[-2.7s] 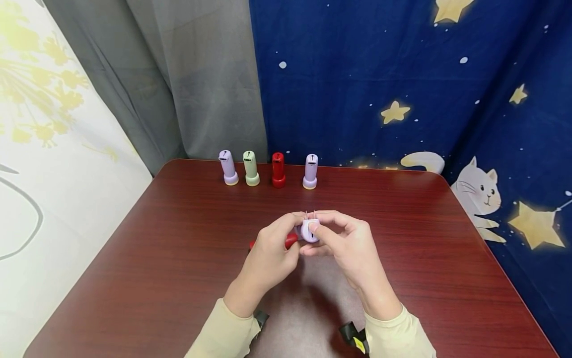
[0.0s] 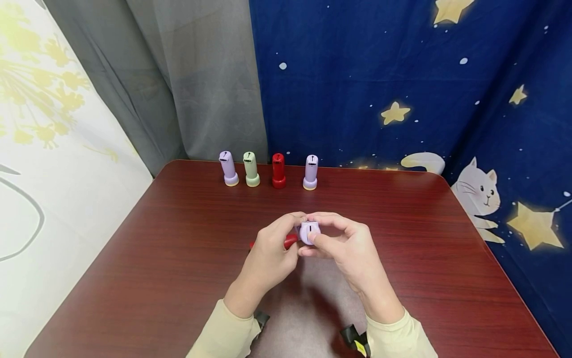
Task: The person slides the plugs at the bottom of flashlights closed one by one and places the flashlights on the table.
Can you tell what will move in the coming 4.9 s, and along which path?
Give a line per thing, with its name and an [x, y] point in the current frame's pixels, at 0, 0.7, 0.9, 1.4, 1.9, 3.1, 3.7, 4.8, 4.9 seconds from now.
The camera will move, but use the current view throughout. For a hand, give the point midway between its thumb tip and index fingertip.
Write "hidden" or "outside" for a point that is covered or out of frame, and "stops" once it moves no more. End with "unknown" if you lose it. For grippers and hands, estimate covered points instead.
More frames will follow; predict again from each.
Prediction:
lavender flashlight: [307, 234] [308, 234] [307, 235] [309, 233] [307, 230] [307, 232] [307, 228] [338, 177] [338, 175]
left hand: [299, 230] [298, 231] [298, 231] [300, 231] [300, 234] [311, 231] [310, 227] [303, 228] [302, 229]
right hand: [303, 228] [302, 229] [302, 229] [302, 228] [301, 227] [311, 222] [307, 213] [333, 162] [333, 161]

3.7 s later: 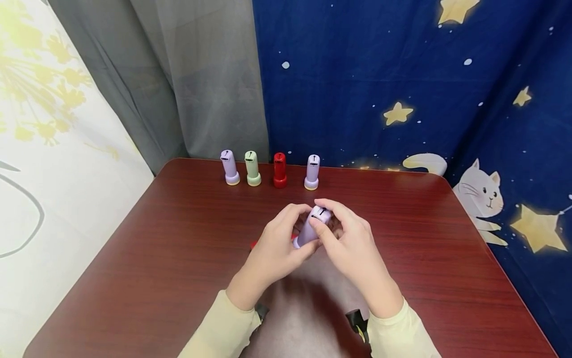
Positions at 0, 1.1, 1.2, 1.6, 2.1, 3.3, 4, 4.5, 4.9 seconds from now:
lavender flashlight: [310, 228] [341, 176] stops
red flashlight: [277, 244] [277, 244] [277, 244] [277, 244] [277, 244] [281, 241] [284, 237] [294, 191] [315, 203]
left hand: [312, 227] [304, 228] [303, 229] [297, 229] [281, 241] [279, 240] [286, 234] [300, 192] [318, 210]
right hand: [309, 213] [335, 162] [335, 161] [336, 161] [337, 162] [306, 169] [300, 216] [313, 204] [319, 206]

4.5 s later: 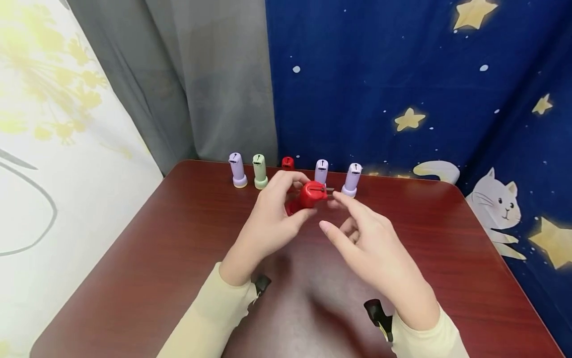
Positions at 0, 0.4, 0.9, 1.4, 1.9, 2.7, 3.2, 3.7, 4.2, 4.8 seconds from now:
red flashlight: [304, 198] [329, 214] [323, 222] [325, 225] [324, 225] [324, 231] [326, 229] [328, 231] [329, 230] [327, 225]
left hand: [308, 197] [326, 216] [324, 223] [317, 220] [316, 219] [313, 224] [315, 223] [315, 223] [313, 221] [311, 219]
right hand: [321, 210] [327, 213] [330, 222] [333, 217] [330, 217] [330, 221] [329, 217] [332, 218] [329, 224] [327, 224]

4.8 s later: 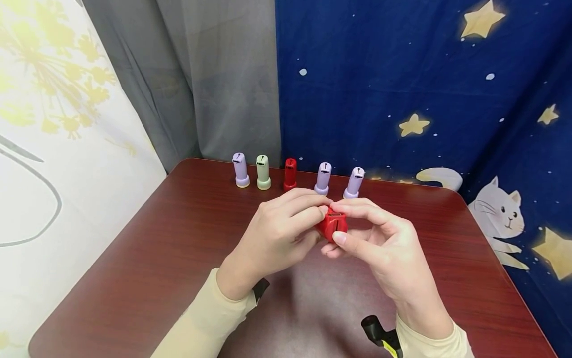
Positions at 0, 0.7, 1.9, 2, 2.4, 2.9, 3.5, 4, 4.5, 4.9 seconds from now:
red flashlight: [332, 225] [327, 222] [326, 230] [326, 231] [325, 234] [328, 232] [327, 232] [328, 231] [334, 226] [374, 203]
left hand: [314, 220] [321, 221] [333, 226] [334, 229] [334, 233] [331, 233] [329, 232] [330, 231] [333, 228] [329, 225]
right hand: [329, 225] [324, 220] [335, 213] [333, 214] [331, 215] [328, 219] [327, 221] [325, 221] [336, 214] [377, 189]

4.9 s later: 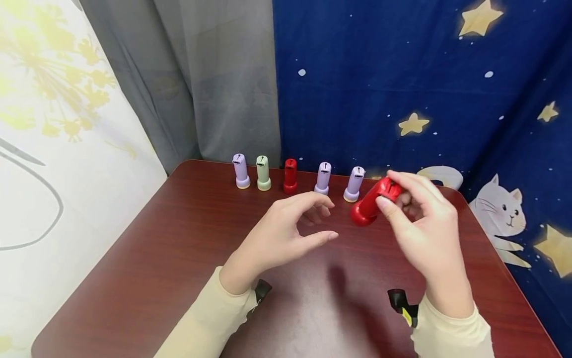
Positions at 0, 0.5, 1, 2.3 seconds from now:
red flashlight: [374, 202] [406, 191] [416, 187] [391, 192]
left hand: [329, 224] [327, 225] [313, 212] [297, 215]
right hand: [378, 188] [409, 177] [411, 177] [389, 176]

